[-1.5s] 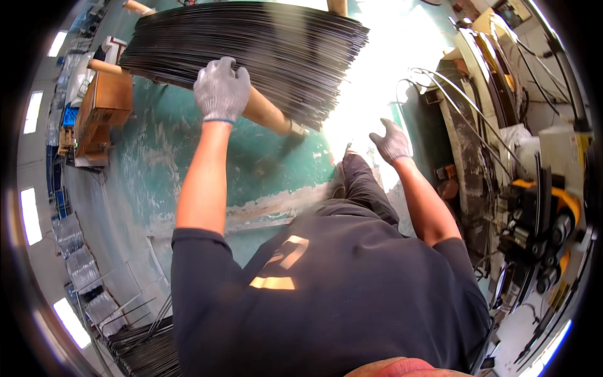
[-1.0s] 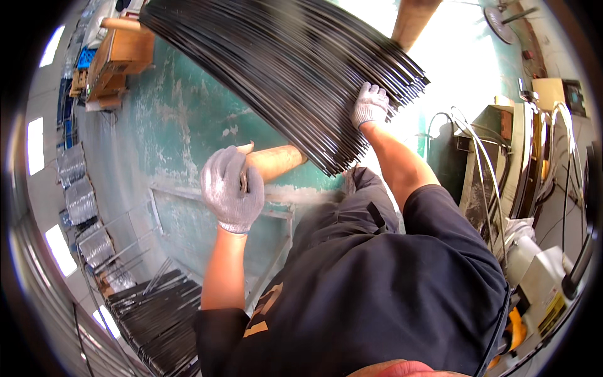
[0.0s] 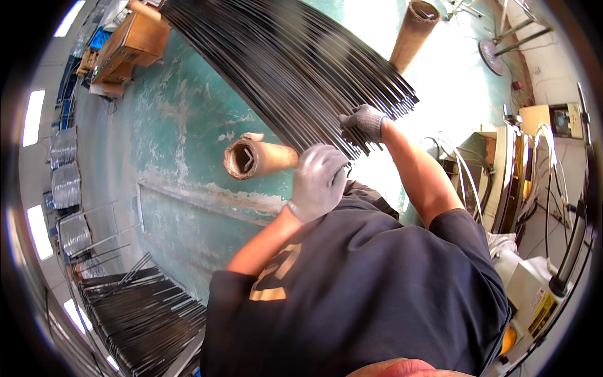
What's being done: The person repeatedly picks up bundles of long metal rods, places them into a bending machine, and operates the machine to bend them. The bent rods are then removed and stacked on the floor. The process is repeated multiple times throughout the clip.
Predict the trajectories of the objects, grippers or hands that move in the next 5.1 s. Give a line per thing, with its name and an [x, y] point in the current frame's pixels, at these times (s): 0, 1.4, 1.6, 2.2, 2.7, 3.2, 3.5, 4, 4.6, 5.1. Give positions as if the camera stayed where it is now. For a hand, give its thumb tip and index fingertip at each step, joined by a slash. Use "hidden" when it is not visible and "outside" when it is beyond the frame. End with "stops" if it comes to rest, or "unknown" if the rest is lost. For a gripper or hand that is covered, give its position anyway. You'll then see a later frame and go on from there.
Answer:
bundle of long black metal rods: [297, 75] [398, 243] [436, 282] [470, 324] [487, 315] [483, 314] [484, 315] [484, 301] [496, 287] [499, 242]
left hand: [336, 165]/[340, 159] [421, 199]/[430, 193] [464, 267]/[471, 263] [533, 227]/[529, 229] [528, 239]/[523, 243] [532, 223]/[530, 231] [521, 255]/[519, 256] [525, 252]/[522, 255] [533, 225]/[532, 229] [535, 95]/[535, 103]
right hand: [342, 118]/[348, 123] [407, 332]/[411, 327] [419, 324]/[423, 321] [438, 363]/[437, 362] [457, 358]/[461, 353] [459, 353]/[461, 351] [453, 354]/[454, 350] [417, 340]/[417, 335] [418, 325]/[416, 320] [392, 307]/[388, 303]

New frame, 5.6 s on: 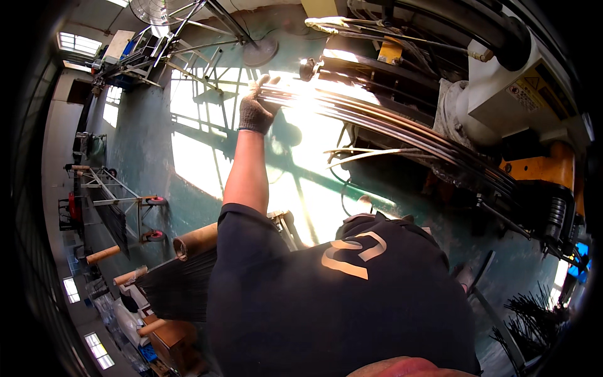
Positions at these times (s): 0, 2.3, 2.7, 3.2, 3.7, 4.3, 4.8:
bundle of long black metal rods: [429, 142] [527, 196] [535, 202] [554, 214] [566, 210] [559, 204] [558, 200]
left hand: [253, 81]/[271, 75] [425, 140]/[437, 121] [457, 104]/[456, 92] unknown
right hand: [462, 262]/[459, 265] [546, 232]/[545, 229] [550, 229]/[550, 221] [558, 212]/[556, 207] [563, 217]/[558, 211] [558, 210]/[555, 206] [558, 212]/[555, 207]

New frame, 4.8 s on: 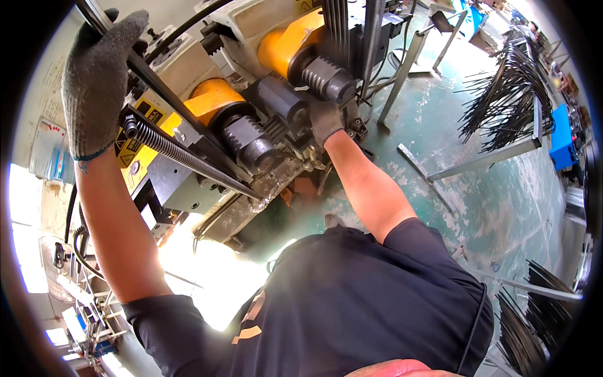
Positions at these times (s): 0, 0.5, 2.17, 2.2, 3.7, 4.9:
bundle of long black metal rods: [217, 146] [212, 144] [204, 150] [200, 152] hidden hidden
left hand: [131, 41]/[130, 25] [98, 38]/[103, 20] [90, 74]/[106, 51] [81, 85]/[96, 62] [438, 208]/[427, 204] outside
right hand: [300, 95]/[302, 93] [303, 92]/[301, 95] [298, 122]/[296, 118] [300, 124]/[298, 120] [499, 151]/[499, 149] [281, 366]/[266, 364]

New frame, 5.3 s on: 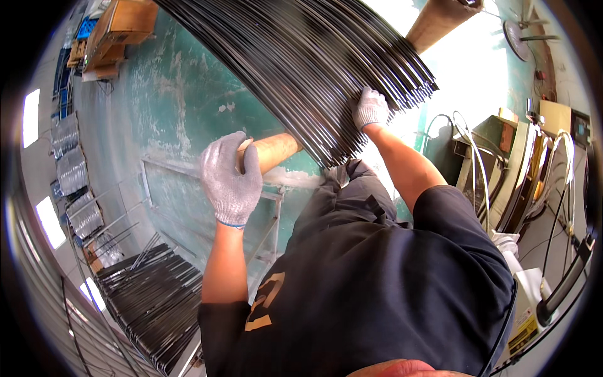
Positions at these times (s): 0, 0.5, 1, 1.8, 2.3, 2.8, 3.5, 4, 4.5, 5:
bundle of long black metal rods: hidden hidden [316, 53] [309, 78] [344, 181] [422, 272] [460, 320] [472, 322] [474, 316] [475, 312]
left hand: [248, 148]/[244, 139] [247, 147]/[243, 137] [248, 147]/[244, 138] [323, 152]/[325, 146] [334, 135]/[341, 141] [457, 246]/[461, 244] [525, 255]/[524, 254] [545, 249]/[542, 255] [529, 251]/[521, 255] [536, 243]/[533, 249]
right hand: [353, 100]/[367, 95] [366, 93]/[371, 89] [364, 104]/[368, 100] [362, 135]/[370, 148] [408, 304]/[409, 310] [407, 319]/[415, 311] [423, 350]/[427, 348] [436, 352]/[438, 349] [442, 347]/[444, 343] [443, 345]/[443, 338]

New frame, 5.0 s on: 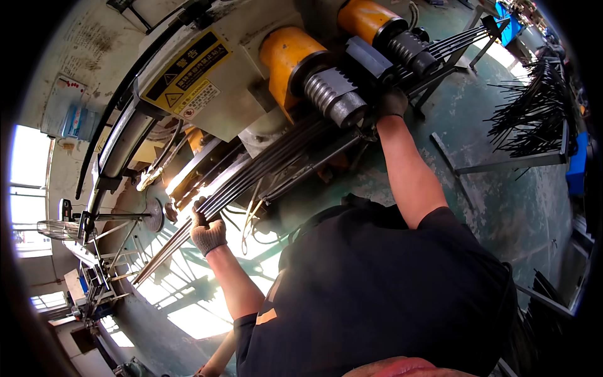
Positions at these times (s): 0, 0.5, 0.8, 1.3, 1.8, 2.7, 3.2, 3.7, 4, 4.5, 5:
bundle of long black metal rods: [301, 137] [304, 141] [301, 142] [276, 155] [247, 181] [239, 189] [289, 163] [319, 174] [308, 154] [306, 125] [269, 150]
left hand: [190, 209]/[194, 201] [203, 197]/[206, 190] [213, 193]/[220, 182] [199, 224]/[207, 205] [146, 280]/[153, 269] [135, 272]/[146, 257] [134, 271]/[146, 259] [243, 243]/[250, 238] [237, 217]/[243, 213] [224, 210]/[227, 201] [209, 203]/[210, 199]
right hand: [384, 76]/[379, 83] [406, 105]/[400, 103] [411, 137]/[408, 139] [392, 150]/[393, 157] [395, 201]/[400, 208] [368, 212]/[371, 209] [371, 221]/[377, 218] [381, 176]/[382, 169] [381, 172]/[383, 170] [403, 110]/[403, 102] [384, 90]/[383, 78]

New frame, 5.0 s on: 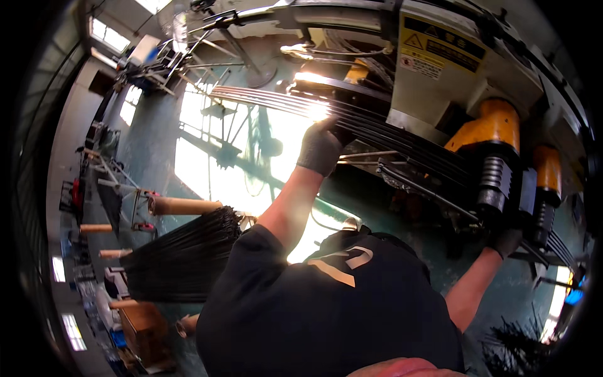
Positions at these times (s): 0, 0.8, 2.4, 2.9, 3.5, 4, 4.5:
bundle of long black metal rods: [415, 149] [486, 152] hidden [497, 132] [485, 137] [476, 133] [472, 129]
left hand: [346, 124]/[349, 123] [496, 39]/[485, 22] [570, 112]/[568, 107] unknown
right hand: [501, 213]/[510, 206] [510, 200]/[512, 198] [505, 207]/[513, 206] [522, 200]/[519, 197] [507, 204]/[506, 199] [498, 197]/[502, 191] [492, 192]/[490, 185]

